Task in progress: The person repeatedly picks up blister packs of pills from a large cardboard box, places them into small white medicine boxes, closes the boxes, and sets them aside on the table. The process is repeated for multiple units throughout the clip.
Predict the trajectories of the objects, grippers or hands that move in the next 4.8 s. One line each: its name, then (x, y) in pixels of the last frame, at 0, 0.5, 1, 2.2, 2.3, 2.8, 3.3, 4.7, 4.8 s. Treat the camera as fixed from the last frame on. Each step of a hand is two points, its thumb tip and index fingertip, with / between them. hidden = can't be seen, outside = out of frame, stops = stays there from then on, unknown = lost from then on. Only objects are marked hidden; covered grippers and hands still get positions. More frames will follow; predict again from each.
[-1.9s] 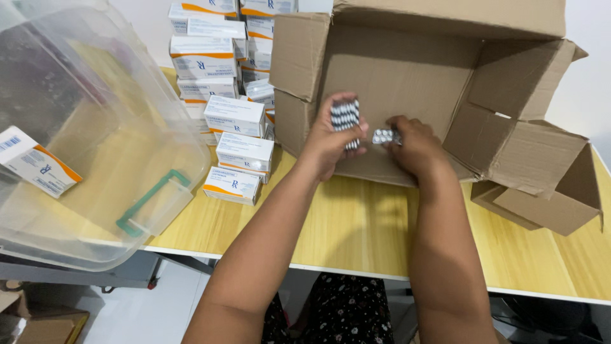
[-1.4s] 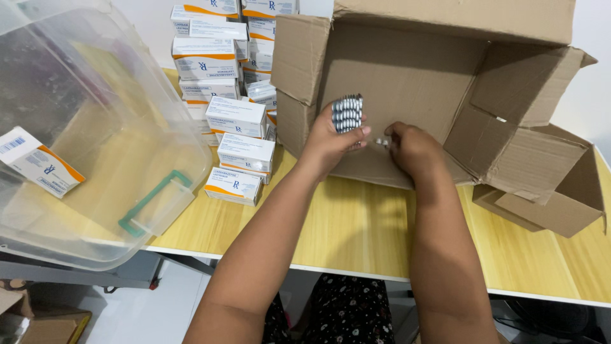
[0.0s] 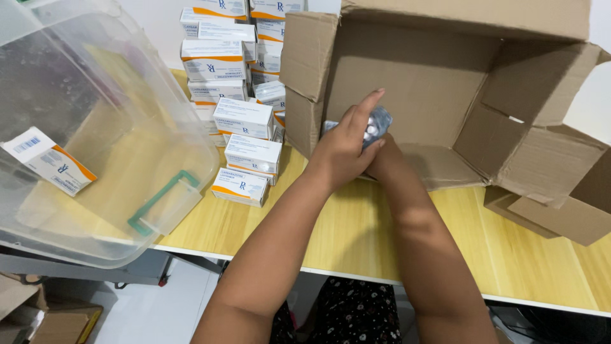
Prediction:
stack of silver pill blister packs: (374, 126) (364, 116) (348, 114) (379, 136) (380, 138) (395, 125) (376, 131) (419, 167) (427, 167)
small white and orange medicine box: (54, 163) (54, 163) (54, 163) (54, 163) (54, 163) (54, 163) (34, 145) (382, 145) (394, 146)
left hand: (381, 142)/(377, 89) (372, 131)/(358, 85) (372, 127)/(351, 83) (381, 158)/(351, 85) (386, 155)/(353, 82) (197, 142)/(173, 125) (82, 127)/outside (383, 157)/(374, 138) (382, 164)/(375, 148)
right hand: (344, 141)/(342, 124) (349, 157)/(345, 153) (392, 173)/(381, 160) (357, 146)/(362, 117) (361, 143)/(367, 125) (399, 108)/(413, 90) (373, 114)/(380, 98) (404, 171)/(403, 152) (415, 166)/(407, 152)

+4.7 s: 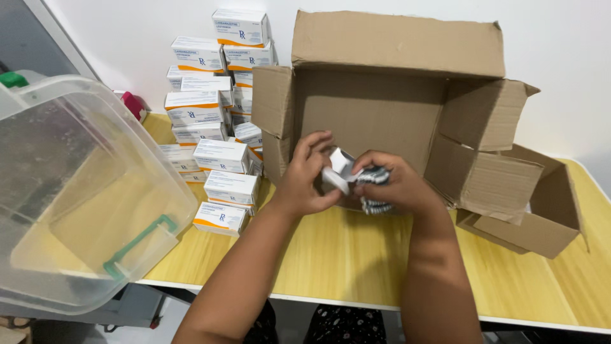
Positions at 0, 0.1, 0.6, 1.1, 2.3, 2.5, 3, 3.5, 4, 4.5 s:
stack of silver pill blister packs: (374, 188) (383, 188) (381, 192) (387, 190) (379, 156) (378, 156) (385, 172) (392, 179) (388, 172) (383, 173)
small white and orange medicine box: (338, 172) (349, 172) (344, 188) (347, 175) (355, 186) (355, 187) (358, 191) stops
left hand: (341, 182)/(328, 166) (340, 189)/(330, 175) (338, 193)/(341, 180) (332, 178)/(335, 173) (350, 200)/(362, 192) (350, 191)/(347, 176) (356, 202)/(356, 198) (363, 206)/(336, 204) stops
right hand: (363, 193)/(359, 177) (373, 188)/(364, 176) (368, 195)/(361, 186) (372, 194)/(362, 177) (385, 149)/(396, 138) (384, 145)/(393, 136) (385, 169)/(395, 147) (400, 174)/(407, 155) (388, 169)/(396, 140) (366, 184)/(387, 146)

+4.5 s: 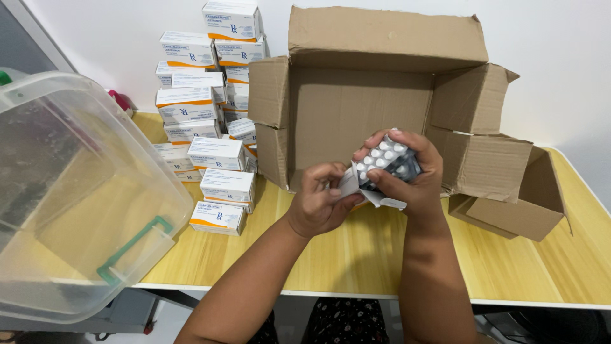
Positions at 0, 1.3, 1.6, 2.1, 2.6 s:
stack of silver pill blister packs: (387, 163) (341, 158) (344, 168) (357, 174) (343, 162)
small white and orange medicine box: (357, 185) (330, 177) (329, 180) (333, 178) (327, 178)
left hand: (363, 197)/(339, 191) (334, 182)/(308, 159) (333, 185)/(308, 163) (344, 194)/(314, 163) (329, 182)/(302, 165)
right hand: (369, 175)/(390, 137) (358, 182)/(341, 165) (350, 181)/(342, 152) (355, 186)/(359, 168) (341, 219)/(330, 169)

